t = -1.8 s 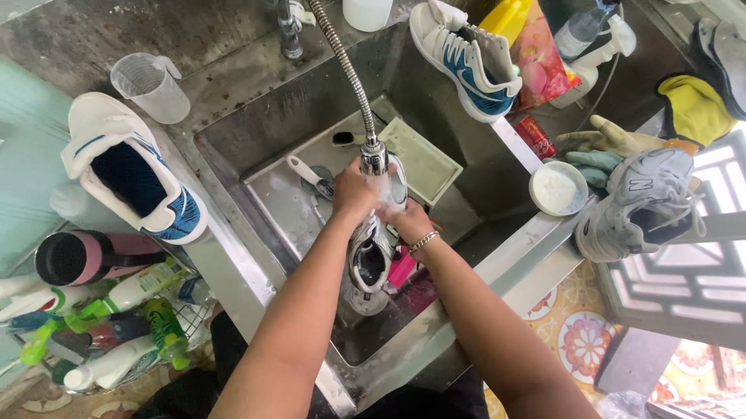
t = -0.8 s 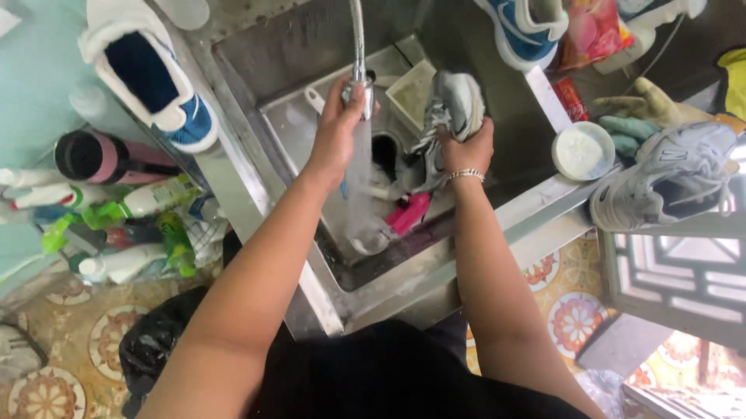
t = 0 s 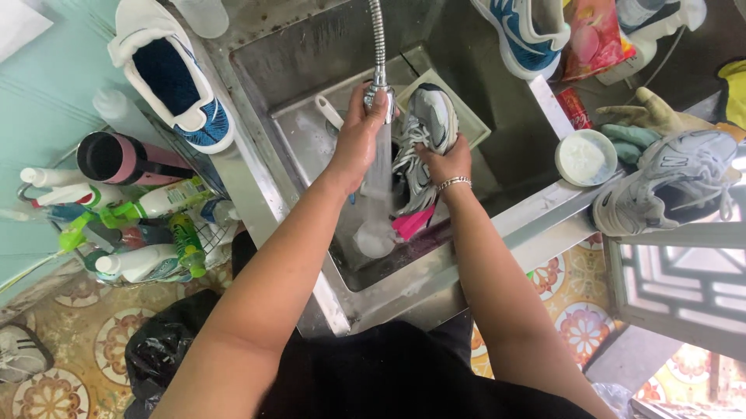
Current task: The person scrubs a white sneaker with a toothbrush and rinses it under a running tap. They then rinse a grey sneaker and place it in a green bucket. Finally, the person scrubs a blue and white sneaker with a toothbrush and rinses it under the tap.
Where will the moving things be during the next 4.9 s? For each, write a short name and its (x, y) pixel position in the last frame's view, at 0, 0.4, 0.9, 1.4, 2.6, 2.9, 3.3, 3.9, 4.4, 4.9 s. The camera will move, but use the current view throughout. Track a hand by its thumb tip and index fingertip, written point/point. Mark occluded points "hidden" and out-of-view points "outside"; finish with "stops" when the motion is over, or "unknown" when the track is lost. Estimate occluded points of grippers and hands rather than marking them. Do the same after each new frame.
grey and white sneaker with black sole: (423, 145) (401, 169) (400, 154) (416, 143) (446, 127) (448, 126) (439, 132) (447, 129) (450, 128) (458, 129)
chrome tap spray head on flexible hose: (379, 100) (401, 88) (405, 96) stops
left hand: (380, 93)/(390, 97) (407, 87)/(401, 79) (374, 183)/(367, 152) (384, 144)/(388, 155) (386, 158)/(385, 146) (390, 157)/(388, 157) (390, 161)/(389, 151) (394, 145)/(388, 139) (391, 159)/(391, 142) (396, 149)/(395, 147)
right hand: (418, 146)/(444, 135) (409, 163)/(411, 151) (401, 149)/(406, 146) (418, 137)/(424, 133) (444, 126)/(450, 127) (450, 126)/(456, 128) (439, 131)/(445, 134) (446, 127)/(451, 130) (446, 124)/(456, 126) (458, 123)/(463, 127)

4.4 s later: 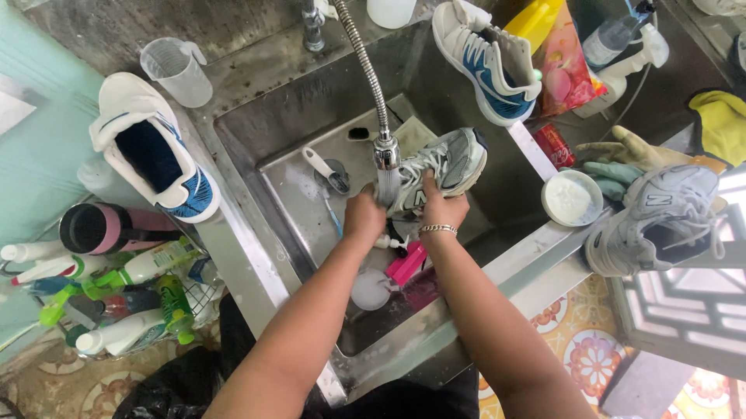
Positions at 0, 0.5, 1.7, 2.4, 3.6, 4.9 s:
grey and white sneaker with black sole: (434, 172) (441, 173) (417, 167) (409, 173) (378, 219) (409, 170)
left hand: (378, 205)/(377, 188) (382, 196)/(381, 193) (389, 211)/(396, 213) (405, 180)/(396, 184) (343, 245)/(374, 254) (371, 199)/(390, 199)
right hand: (428, 171)/(439, 171) (440, 169)/(446, 171) (415, 173)/(438, 152) (408, 176)/(425, 161) (397, 186)/(388, 184) (433, 145)/(423, 143)

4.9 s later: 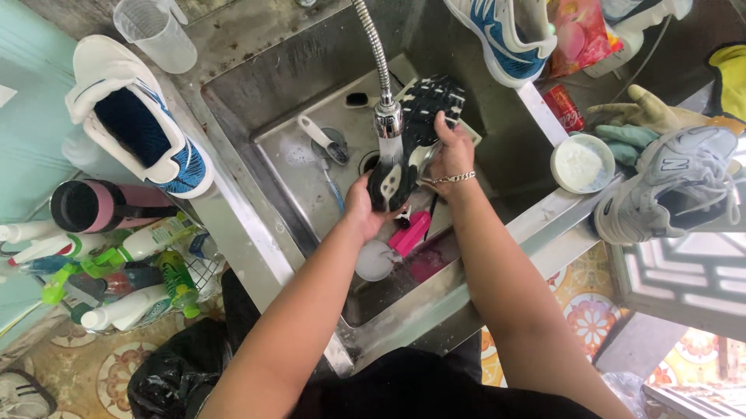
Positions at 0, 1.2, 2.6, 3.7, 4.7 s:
grey and white sneaker with black sole: (414, 140) (395, 144) (391, 208) (385, 202) (391, 210)
left hand: (373, 172)/(393, 171) (349, 179)/(354, 173) (384, 160)/(392, 163) (379, 153)/(380, 149) (394, 147)/(391, 132)
right hand: (440, 112)/(429, 110) (399, 175)/(403, 135) (400, 168)/(396, 166) (379, 185)/(393, 167) (392, 185)/(396, 167)

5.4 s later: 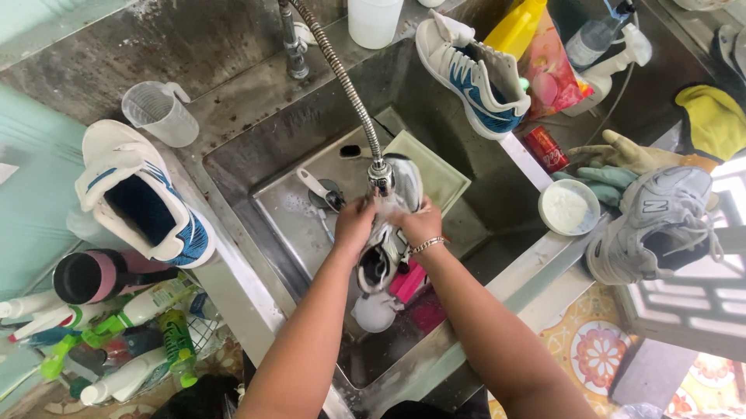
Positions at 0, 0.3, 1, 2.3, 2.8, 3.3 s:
grey and white sneaker with black sole: (389, 223) (409, 199) (401, 246) (541, 367) (486, 341) hidden
left hand: (377, 198)/(375, 209) (359, 209)/(373, 222) (367, 218)/(381, 215) (391, 325)/(393, 317) (491, 364)/(468, 342) (463, 375)/(451, 354)
right hand: (387, 209)/(398, 194) (405, 188)/(426, 180) (394, 312)/(420, 238) (553, 393)/(534, 383) (480, 355)/(470, 363) outside

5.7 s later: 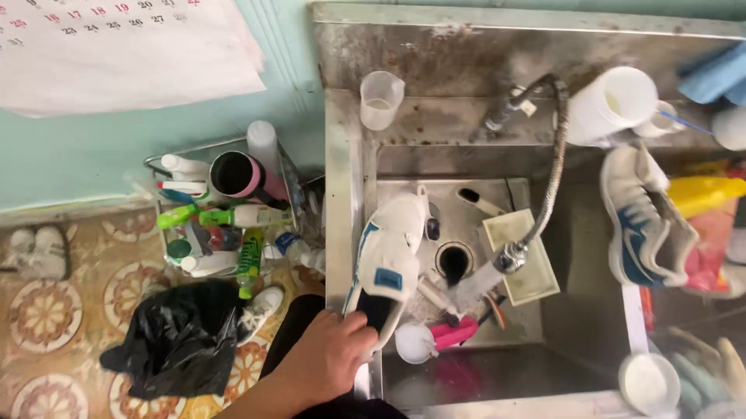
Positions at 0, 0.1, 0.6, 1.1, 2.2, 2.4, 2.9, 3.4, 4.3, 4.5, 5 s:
blue and white sneaker: (387, 265) (388, 289) (432, 338) (502, 291) (441, 263) (441, 260) (451, 250) (474, 242) (441, 336) (439, 338) (443, 277)
left hand: (362, 361)/(366, 351) (371, 383)/(367, 359) (411, 412)/(420, 371) (461, 290)/(462, 293) (435, 312)/(429, 257) (438, 308)/(431, 256) (430, 236)/(446, 237) (453, 226)/(474, 232) (426, 300)/(450, 326) (426, 302)/(450, 332) (432, 253)/(459, 275)

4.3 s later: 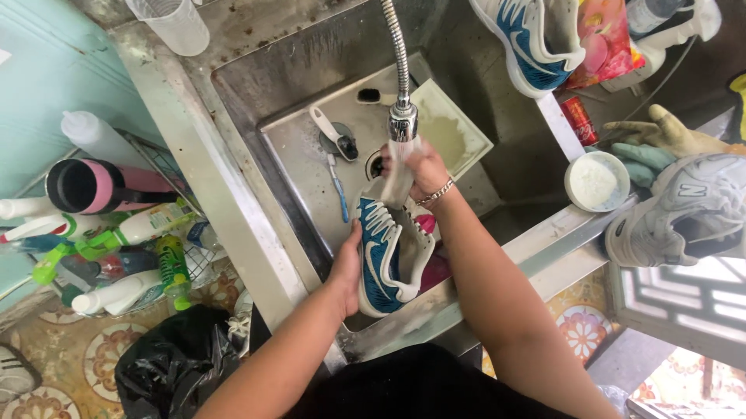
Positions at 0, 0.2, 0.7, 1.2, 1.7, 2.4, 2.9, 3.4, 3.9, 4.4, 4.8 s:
blue and white sneaker: (388, 242) (389, 246) (367, 189) (370, 143) (372, 137) (353, 95) (302, 159) (329, 189) (392, 217) (397, 225) (395, 225)
orange-handled brush: hidden hidden hidden hidden hidden hidden (427, 202) (428, 234) (431, 285) (449, 246) (432, 259)
left hand: (357, 219)/(393, 229) (357, 220)/(395, 234) (335, 169)/(374, 176) (347, 127)/(363, 146) (343, 123)/(370, 131) (360, 148)/(316, 103) (274, 175)/(300, 156) (298, 204)/(323, 181) (365, 215)/(386, 206) (378, 216)/(399, 213) (375, 215)/(396, 211)
right hand: (401, 155)/(390, 136) (391, 143)/(393, 147) (396, 147)/(400, 142) (406, 158)/(392, 147) (408, 150)/(396, 141) (425, 194)/(429, 184) (423, 217)/(419, 211) (397, 264)/(398, 255) (427, 288)/(436, 277) (439, 265)/(438, 255) (430, 265)/(433, 253)

